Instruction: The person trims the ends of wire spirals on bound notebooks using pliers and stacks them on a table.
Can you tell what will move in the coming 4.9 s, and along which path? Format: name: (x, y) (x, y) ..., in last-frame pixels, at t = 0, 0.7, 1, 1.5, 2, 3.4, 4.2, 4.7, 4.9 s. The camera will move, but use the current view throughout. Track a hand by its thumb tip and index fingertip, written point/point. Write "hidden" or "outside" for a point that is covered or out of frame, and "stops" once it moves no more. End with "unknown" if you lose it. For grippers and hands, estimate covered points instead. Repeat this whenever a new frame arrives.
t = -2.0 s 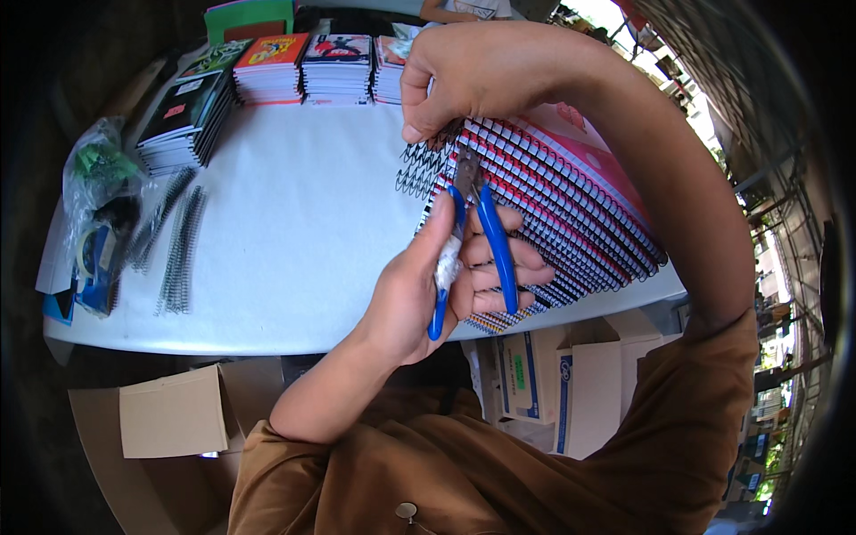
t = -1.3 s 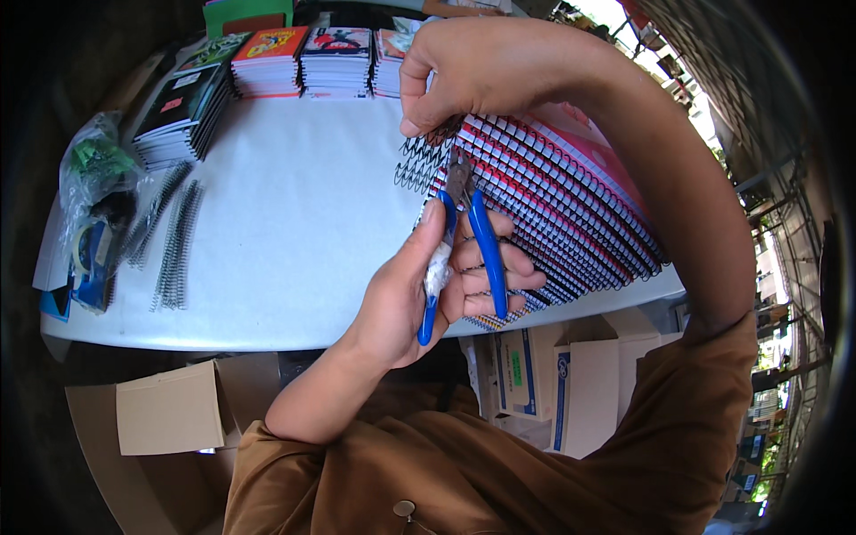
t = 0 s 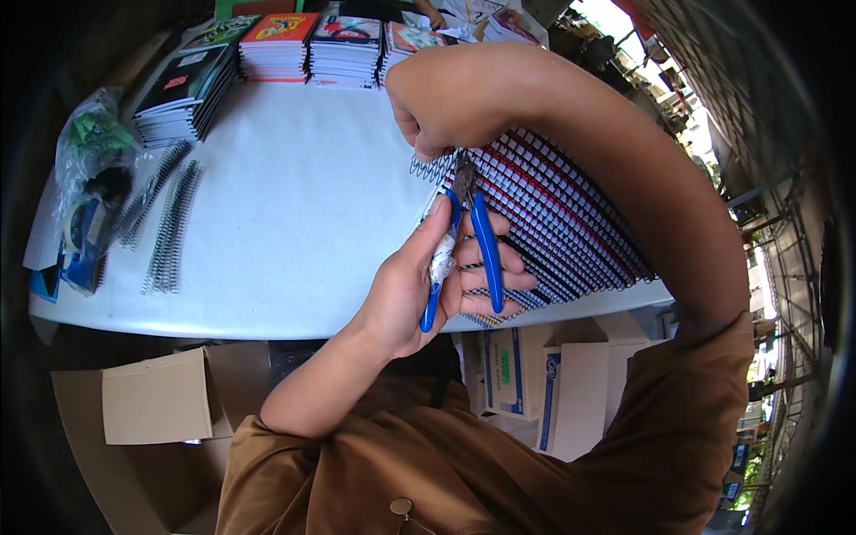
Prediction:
blue-handled cutting pliers: (463, 225) (459, 238) (446, 235) (441, 243) (453, 250) (432, 249) (437, 247) (441, 245) (428, 218)
left hand: (424, 195)/(505, 224) (424, 211)/(494, 240) (410, 207)/(483, 230) (403, 220)/(471, 247) (422, 227)/(491, 252) (402, 220)/(468, 251) (411, 218)/(471, 250) (411, 213)/(484, 249) (428, 214)/(441, 218)
right hand: (441, 151)/(434, 132) (438, 161)/(431, 146) (433, 164)/(427, 149) (433, 173)/(424, 158) (432, 174)/(423, 161) (447, 37)/(433, 30) (444, 36)/(434, 23) (442, 38)/(432, 28) (426, 40)/(416, 27)

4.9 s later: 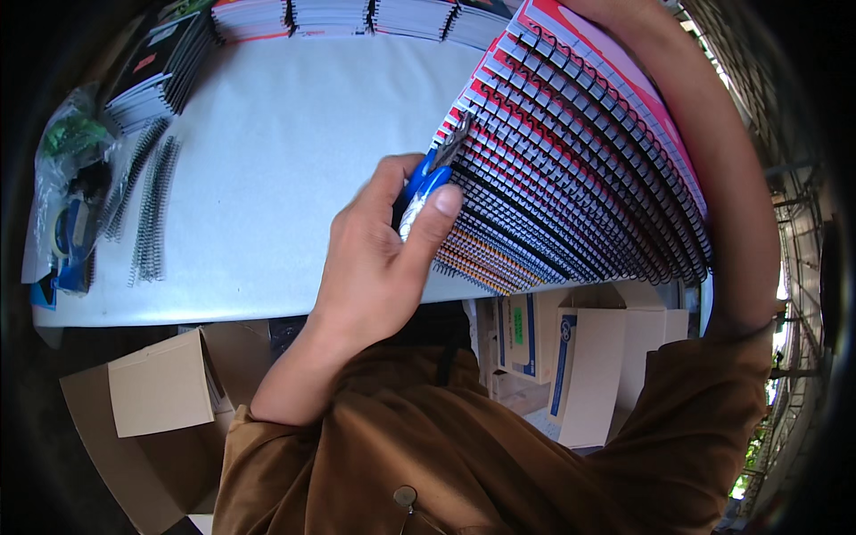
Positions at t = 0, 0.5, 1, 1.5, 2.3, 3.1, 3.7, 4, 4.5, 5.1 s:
blue-handled cutting pliers: (427, 182) (434, 201) (440, 182) (430, 176) (445, 178) (450, 167) (466, 196) (462, 178) (469, 174) (482, 195)
left hand: (425, 178)/(444, 180) (380, 165)/(495, 210) (454, 193)/(446, 165) (429, 179)/(458, 174) (399, 148)/(501, 204) (473, 177)/(474, 162) (438, 163)/(505, 189) (376, 122)/(540, 186) (434, 134)/(521, 174) (416, 130)/(541, 193)

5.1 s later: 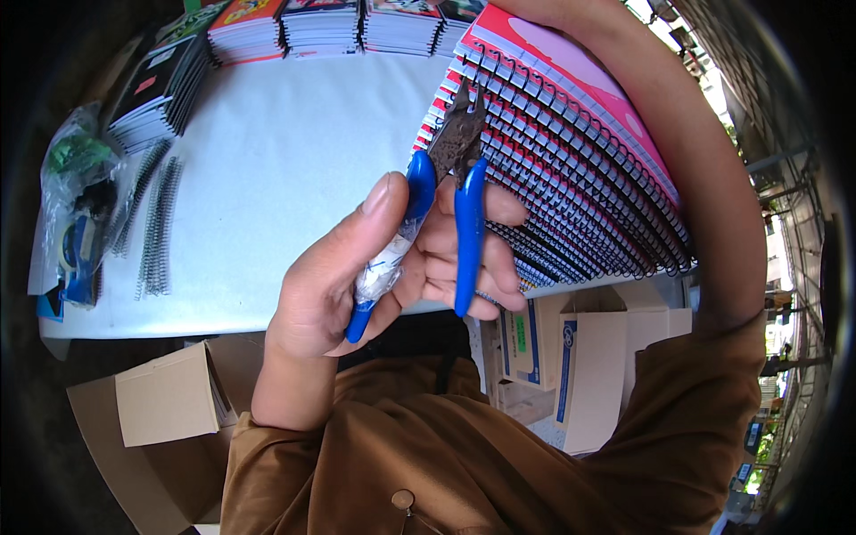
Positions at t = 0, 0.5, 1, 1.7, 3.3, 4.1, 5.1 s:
blue-handled cutting pliers: (439, 201) (397, 159) (253, 239) stops
tall stack of spiral notebooks with pink cover: (554, 165) (554, 165) (554, 165) (554, 165) (554, 165) (456, 130) (486, 136)
left hand: (366, 149)/(497, 194) (390, 176)/(412, 157) (336, 254)/(327, 234) (417, 294)/(408, 281) (345, 249)/(370, 256) (367, 199)/(386, 204) (360, 185)/(388, 192)

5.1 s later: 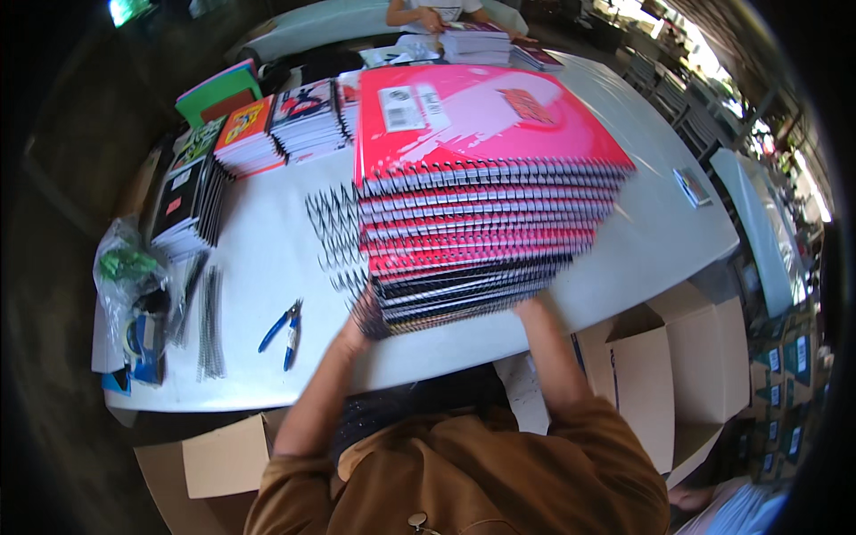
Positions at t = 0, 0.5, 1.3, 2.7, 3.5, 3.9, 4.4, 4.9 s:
blue-handled cutting pliers: (286, 329) (286, 329) (286, 329) (358, 328) (354, 330) (345, 316) (331, 322) (343, 315)
tall stack of spiral notebooks with pink cover: (475, 201) (495, 210) (488, 214) (473, 250) stops
left hand: (373, 272)/(403, 271) (280, 212)/(327, 186) (285, 153)/(324, 178) (346, 308)/(412, 296) (342, 311)/(408, 322) (330, 297)/(392, 310) (311, 309)/(381, 317) (321, 296)/(399, 297)
right hand: (522, 247)/(504, 234) (596, 321)/(615, 265) (597, 286)/(661, 235) (334, 260)/(335, 234) (326, 240)/(327, 227) (322, 242)/(314, 221) unknown

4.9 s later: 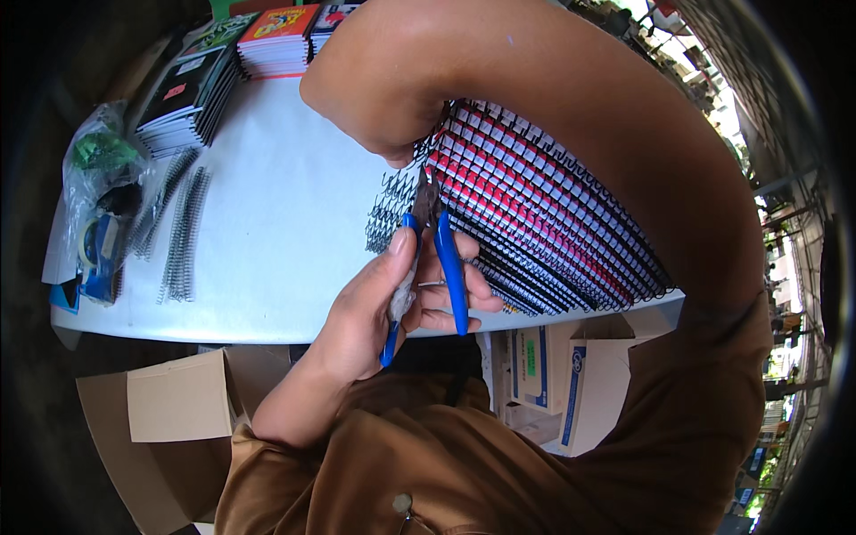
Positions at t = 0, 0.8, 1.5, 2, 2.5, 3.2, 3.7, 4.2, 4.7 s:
blue-handled cutting pliers: (424, 249) (438, 245) (442, 248) (465, 224) (474, 213) (494, 217) (514, 218) (477, 227) (455, 233)
bunch of black wire spiral offcuts: hidden hidden hidden hidden hidden (367, 111) (338, 87) (333, 64) (340, 68)
left hand: (389, 219)/(473, 244) (385, 202)/(479, 236) (372, 213)/(470, 245) (385, 188)/(491, 222) (377, 171)/(493, 206) (372, 171)/(508, 210) (387, 161)/(526, 207) (384, 170)/(501, 212) (404, 181)/(486, 216)

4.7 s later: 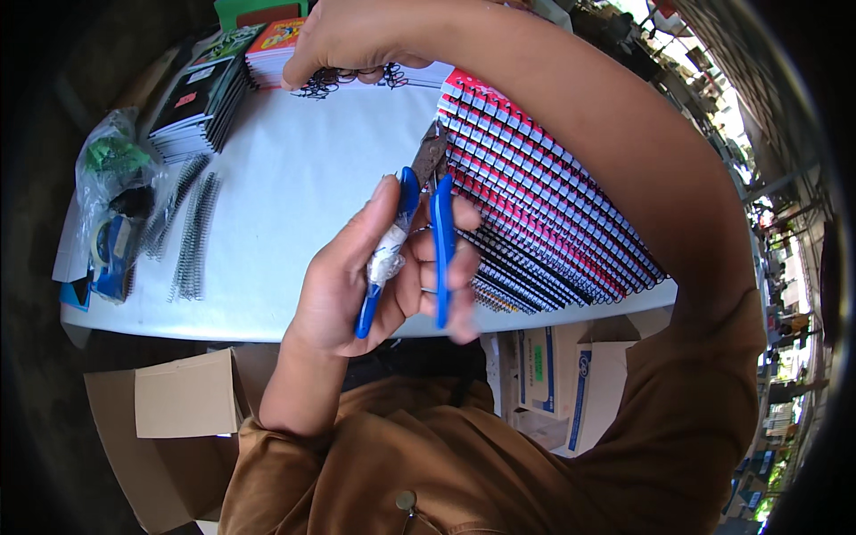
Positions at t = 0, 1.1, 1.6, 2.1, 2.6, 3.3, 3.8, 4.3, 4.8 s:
blue-handled cutting pliers: (421, 211) (410, 215) (412, 215) (407, 244) (401, 251) (414, 248) (366, 250) (289, 275) (289, 275)
bunch of black wire spiral offcuts: (337, 80) (336, 82) (336, 79) (334, 81) (332, 81) (332, 82) (223, 176) (168, 250) hidden
left hand: (391, 178)/(471, 210) (423, 220)/(423, 213) (410, 219)/(430, 230) (389, 227)/(437, 240) (375, 224)/(454, 248) (408, 242)/(430, 247) (383, 260)/(369, 235) (190, 264)/(217, 224) (106, 224)/(118, 202)
right hand: (280, 88)/(292, 53) (285, 88)/(331, 80) (293, 92)/(338, 80) (291, 87)/(329, 77) (289, 89)/(325, 80) (295, 86)/(325, 79) (254, 42)/(278, 38) (162, 269)/(164, 250) (211, 337)/(192, 306)

